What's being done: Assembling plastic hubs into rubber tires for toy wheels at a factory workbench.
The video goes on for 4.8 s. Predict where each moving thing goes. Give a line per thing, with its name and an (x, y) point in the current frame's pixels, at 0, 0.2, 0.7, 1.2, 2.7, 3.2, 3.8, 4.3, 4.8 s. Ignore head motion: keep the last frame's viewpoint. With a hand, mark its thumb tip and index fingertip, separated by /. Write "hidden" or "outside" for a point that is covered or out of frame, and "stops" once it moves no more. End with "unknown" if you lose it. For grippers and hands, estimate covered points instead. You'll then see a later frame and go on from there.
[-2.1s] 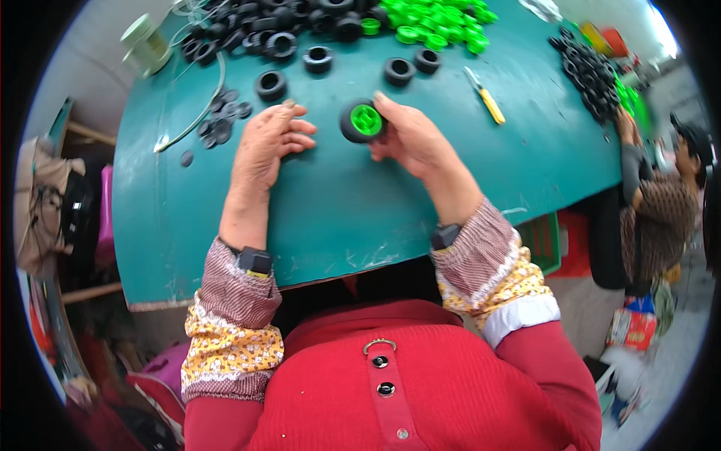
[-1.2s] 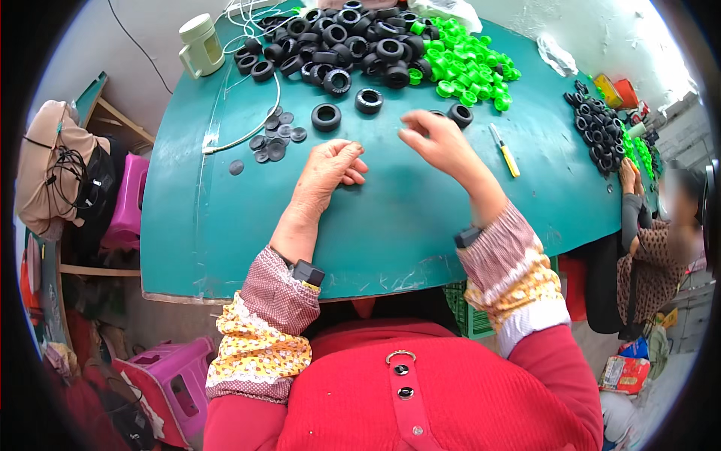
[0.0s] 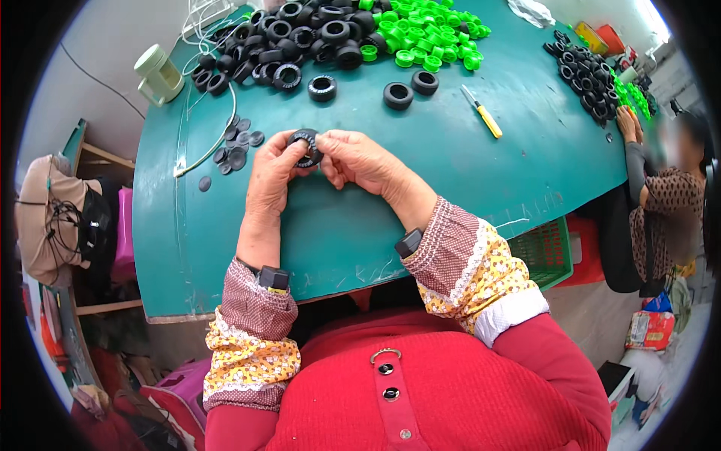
green plastic wheel hub: hidden hidden hidden (389, 62) (346, 147) (334, 138) (330, 131) (320, 139) (321, 143)
left hand: (303, 138)/(308, 132) (301, 144)/(296, 123) (319, 152)/(309, 132) (312, 147)/(309, 137) (282, 127)/(302, 128) (289, 135)/(305, 126) (292, 131)/(317, 130) (315, 134)/(321, 129) (337, 149)/(316, 117)
right hand: (320, 136)/(318, 153) (316, 138)/(317, 151) (359, 83)/(363, 81) (384, 68)/(396, 60) (330, 146)/(348, 129) (336, 149)/(334, 126) (332, 133)/(326, 127) (329, 133)/(331, 112) (328, 136)/(316, 124)

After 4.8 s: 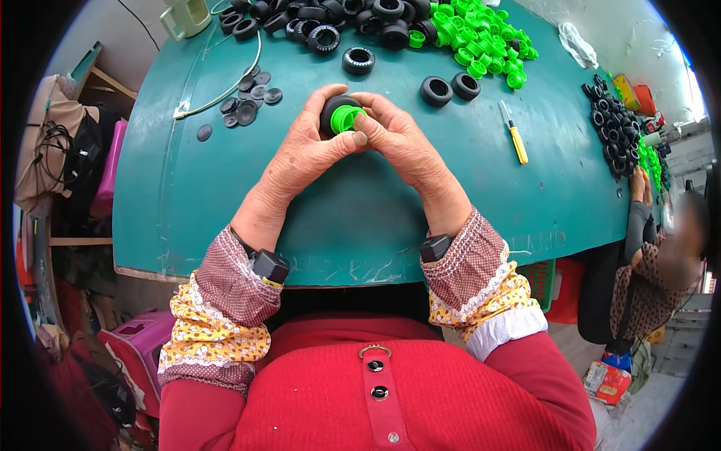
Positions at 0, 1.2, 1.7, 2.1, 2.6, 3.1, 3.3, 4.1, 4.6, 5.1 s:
black rubber tire with white lettering: (339, 115) (348, 113) (330, 97) (329, 111) (330, 98) (343, 124) (340, 127) (363, 132) stops
green plastic wheel hub: (347, 120) (355, 114) (338, 98) (332, 114) (333, 90) (341, 125) (340, 124) (367, 135) (362, 129) hidden
left hand: (364, 131)/(347, 90) (354, 112)/(351, 89) (336, 100)/(334, 95) (330, 112)/(332, 103) (327, 113)/(329, 88) (343, 129)/(343, 115) (352, 128)/(347, 120) (382, 149)/(385, 148) (373, 137)/(370, 136) (376, 143)/(372, 137)
right hand: (358, 114)/(346, 97) (356, 109)/(348, 100) (341, 99)/(335, 94) (340, 110)/(340, 103) (351, 94)/(347, 84) (347, 121)/(344, 107) (347, 116)/(343, 111) (380, 117)/(366, 123) (669, 307)/(676, 258) (662, 334)/(678, 306)

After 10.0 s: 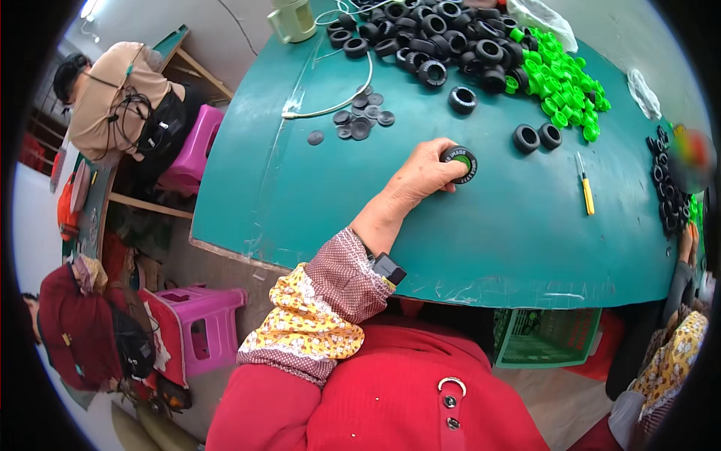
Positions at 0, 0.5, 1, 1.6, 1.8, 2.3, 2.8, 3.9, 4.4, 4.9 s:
black rubber tire with white lettering: (458, 165) (461, 161) (457, 161) (455, 165) (456, 169) (443, 137) (445, 142) (446, 137) (457, 150) (449, 141)
green plastic wheel hub: (461, 165) (461, 161) (458, 162) (457, 166) (457, 170) (443, 137) (447, 144) (448, 139) (461, 153) (453, 145)
left hand: (469, 165)/(468, 158) (468, 164)/(466, 156) (465, 162)/(463, 155) (463, 168)/(463, 159) (464, 175)/(462, 166) (450, 138)/(446, 135) (462, 149)/(458, 143) (459, 139)/(455, 135) (469, 161)/(466, 160) (460, 143)/(458, 150)

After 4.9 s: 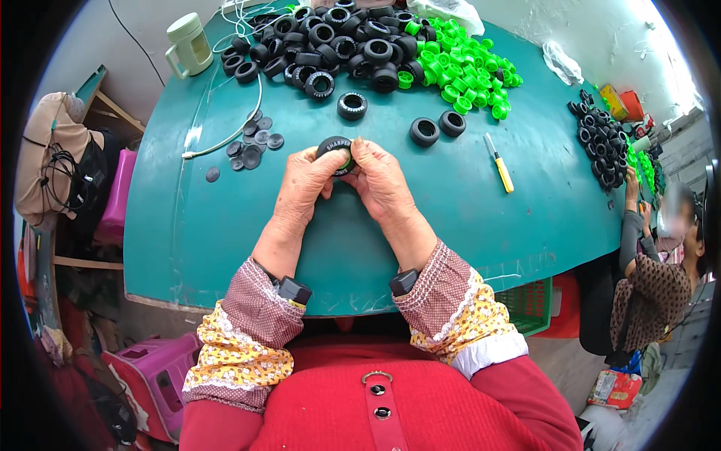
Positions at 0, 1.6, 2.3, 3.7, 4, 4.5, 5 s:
black rubber tire with white lettering: (336, 156) (334, 150) (346, 161) (348, 165) (346, 167) (346, 166) (356, 156)
green plastic wheel hub: (340, 159) (334, 149) (350, 164) (353, 168) (351, 170) (351, 169) (356, 156)
left hand: (346, 156)/(347, 162) (343, 151)/(344, 155) (363, 172)/(364, 155) (362, 173)/(360, 175) (361, 179)/(360, 174) (368, 177)/(357, 182) (336, 140)/(344, 155)
right hand: (362, 133)/(345, 144) (358, 139)/(345, 147) (361, 138)/(342, 145) (360, 140)/(346, 154) (346, 146)/(338, 152) (347, 144)/(340, 153) (373, 130)/(359, 141)

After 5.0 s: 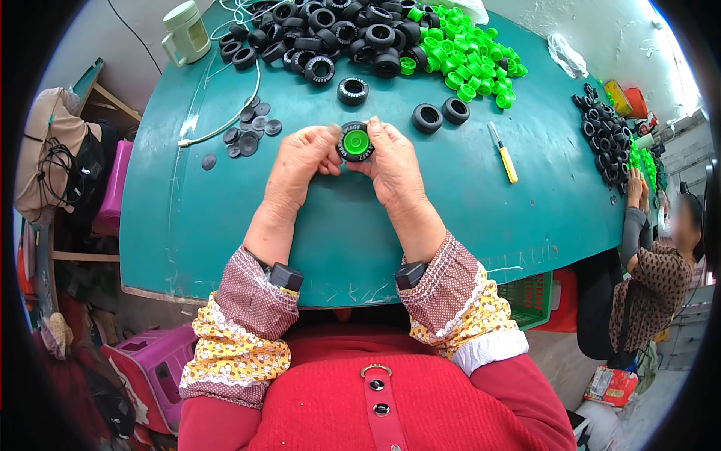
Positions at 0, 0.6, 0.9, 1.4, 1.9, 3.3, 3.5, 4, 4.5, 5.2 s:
black rubber tire with white lettering: (356, 142) (334, 135) (345, 142) (355, 145) (348, 132) (344, 134) (347, 136) (341, 131) (342, 140) (343, 145)
green plastic wheel hub: (356, 142) (334, 134) (347, 142) (356, 145) (348, 131) (346, 136) (347, 138) (341, 131) (342, 140) (343, 144)
left hand: (335, 126)/(343, 141) (317, 121)/(331, 135) (337, 130)/(341, 141) (343, 133)/(353, 156) (332, 122)/(353, 149) (337, 137)/(334, 126) (346, 138)/(348, 127) (334, 131)/(344, 132) stops
right hand: (374, 115)/(359, 127) (353, 122)/(341, 141) (358, 122)/(349, 138) (373, 118)/(361, 135) (368, 116)/(351, 135) (349, 136)/(345, 140) (353, 132)/(349, 137) (358, 126)/(346, 137) (355, 125)/(345, 138) (356, 124)/(346, 132)

